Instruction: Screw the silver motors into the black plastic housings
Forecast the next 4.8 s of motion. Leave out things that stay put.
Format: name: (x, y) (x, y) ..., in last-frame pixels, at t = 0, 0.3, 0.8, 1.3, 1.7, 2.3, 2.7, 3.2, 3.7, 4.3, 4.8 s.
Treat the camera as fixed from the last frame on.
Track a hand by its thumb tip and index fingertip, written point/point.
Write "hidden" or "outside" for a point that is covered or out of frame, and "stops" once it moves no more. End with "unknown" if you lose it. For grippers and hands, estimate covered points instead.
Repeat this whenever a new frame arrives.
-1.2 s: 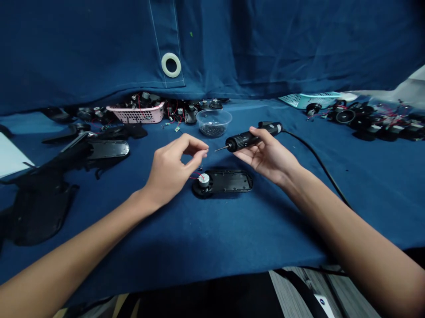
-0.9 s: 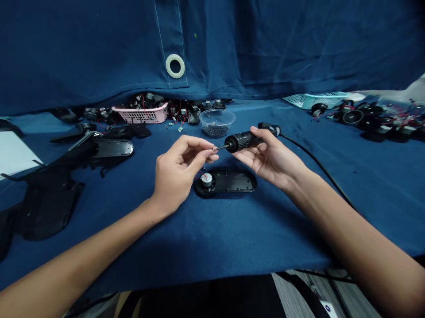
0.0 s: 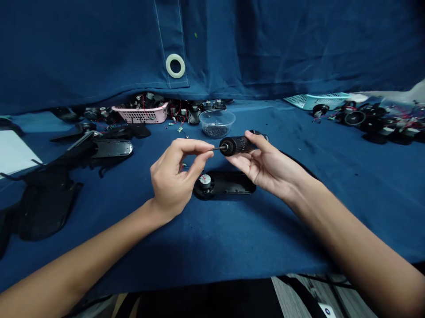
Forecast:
black corded electric screwdriver: (243, 143) (243, 144) (247, 143) (264, 139) (275, 122) (272, 118) (233, 80) (223, 79) (216, 93) stops
small screw: (213, 149) (215, 149) (210, 151) (219, 162) (219, 177) (215, 182) hidden hidden hidden hidden hidden
left hand: (210, 152)/(209, 149) (215, 156)/(214, 147) (207, 154)/(208, 152) (226, 191)/(219, 149) (218, 200)/(219, 173) (220, 199)/(219, 173) (218, 199)/(215, 173) stops
right hand: (244, 135)/(231, 139) (244, 136)/(234, 139) (246, 137)/(238, 140) (255, 127)/(255, 137) (247, 131)/(252, 136) (239, 137)/(241, 140) (201, 150)/(215, 135) (188, 120)/(198, 114) (180, 121)/(190, 119) (184, 115)/(192, 116) (181, 115)/(196, 121)

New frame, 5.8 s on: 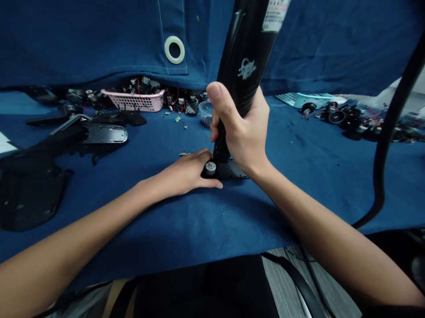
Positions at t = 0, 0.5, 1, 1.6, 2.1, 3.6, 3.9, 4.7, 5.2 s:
black corded electric screwdriver: (242, 69) (243, 68) (245, 67) (246, 67) (257, 71) (256, 127) stops
black oval housing with fitted motor: (228, 170) (228, 170) (228, 170) (228, 170) (228, 170) (229, 155) (223, 150) (214, 139) (211, 138)
left hand: (223, 185)/(219, 159) (224, 184)/(218, 160) (223, 183)/(217, 160) (225, 184)/(218, 160) (225, 185)/(221, 159) (213, 169)/(220, 137) (213, 160)/(209, 124) (192, 129)/(180, 125) (199, 141)/(193, 133)
right hand: (213, 89)/(212, 94) (217, 89)/(205, 94) (216, 86)/(211, 96) (219, 84)/(208, 97) (207, 142)/(215, 143) (228, 135)/(235, 148) (227, 140)/(234, 148) (221, 136)/(231, 149) (216, 142)/(220, 150)

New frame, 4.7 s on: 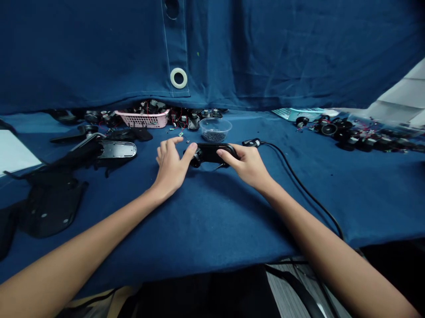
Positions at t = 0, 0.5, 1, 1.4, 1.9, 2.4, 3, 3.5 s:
black oval housing with fitted motor: (212, 154) (211, 153) (211, 154) (209, 156) (207, 157) (201, 151) (202, 151) (205, 151)
left hand: (193, 146)/(183, 142) (200, 155)/(194, 148) (198, 155)/(195, 148) (195, 157)/(195, 148) (196, 157)/(194, 149) (190, 147)/(175, 121) (191, 154)/(187, 120) (194, 155)/(199, 124)
right hand: (218, 152)/(228, 162) (214, 157)/(218, 164) (215, 155)/(223, 166) (214, 156)/(224, 168) (212, 159)/(221, 170) (208, 170)/(196, 153) (200, 176)/(207, 151) (202, 172)/(211, 147)

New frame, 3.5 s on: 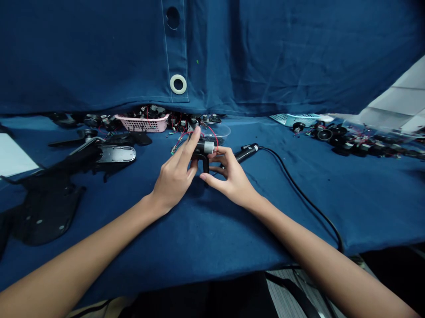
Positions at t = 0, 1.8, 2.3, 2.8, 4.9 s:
black oval housing with fitted motor: (205, 156) (215, 118) (215, 117) hidden (212, 114)
left hand: (194, 161)/(199, 131) (197, 166)/(201, 158) (198, 166)/(202, 160) (198, 166)/(202, 162) (194, 161)/(198, 157)
right hand: (201, 177)/(211, 152) (220, 117)/(224, 117) (219, 116)/(222, 113) unknown

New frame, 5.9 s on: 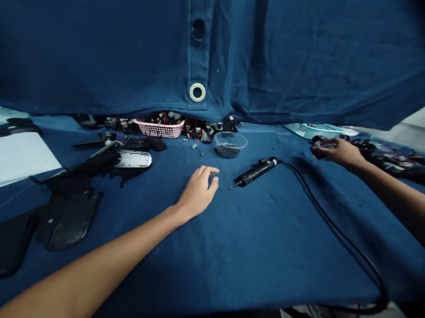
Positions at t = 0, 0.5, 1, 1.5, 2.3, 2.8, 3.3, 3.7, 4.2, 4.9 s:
black corded electric screwdriver: (256, 171) (256, 171) (254, 174) (253, 168) (270, 158) (265, 161) (288, 151) (301, 145) (298, 145) (274, 165)
left hand: (216, 178)/(220, 173) (224, 181)/(223, 175) (222, 207)/(218, 180) (209, 185)/(213, 176) (208, 175)/(207, 169) (225, 199)/(225, 183) (228, 202)/(226, 186) (229, 203)/(227, 187) (230, 203)/(228, 187) (160, 160)/(151, 151)

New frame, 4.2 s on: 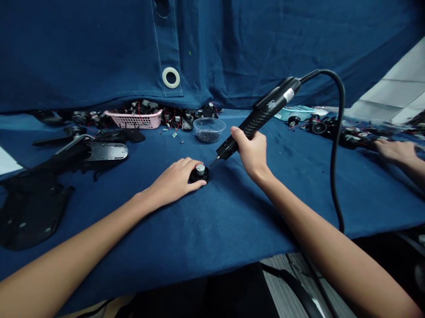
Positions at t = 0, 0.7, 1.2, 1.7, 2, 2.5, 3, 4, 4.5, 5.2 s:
black corded electric screwdriver: (259, 117) (247, 143) (240, 151) stops
silver motor on round black base with wires: (200, 172) (199, 173) (199, 173) (199, 173) (199, 173) (203, 185) (198, 184) stops
black plastic housing with prongs: (108, 151) (111, 155) (112, 157) (111, 159) (128, 136) (160, 164) (155, 166) (155, 166) (165, 174) (173, 181)
left hand: (207, 181)/(204, 168) (136, 150)/(127, 142) (128, 143)/(97, 140) (112, 143)/(93, 141) (129, 128)/(120, 128) (152, 158)/(152, 149) (202, 193)/(193, 179) (184, 173)/(186, 159) (180, 183)/(181, 163) (183, 191)/(184, 177)
right hand: (233, 127)/(239, 141) (235, 140)/(241, 151) (232, 146)/(240, 161) (235, 145)/(240, 156) (220, 161)/(203, 149) (198, 182)/(195, 170) (195, 166)/(198, 170) (210, 172)/(211, 156) (194, 182)/(193, 176) (197, 182)/(194, 175)

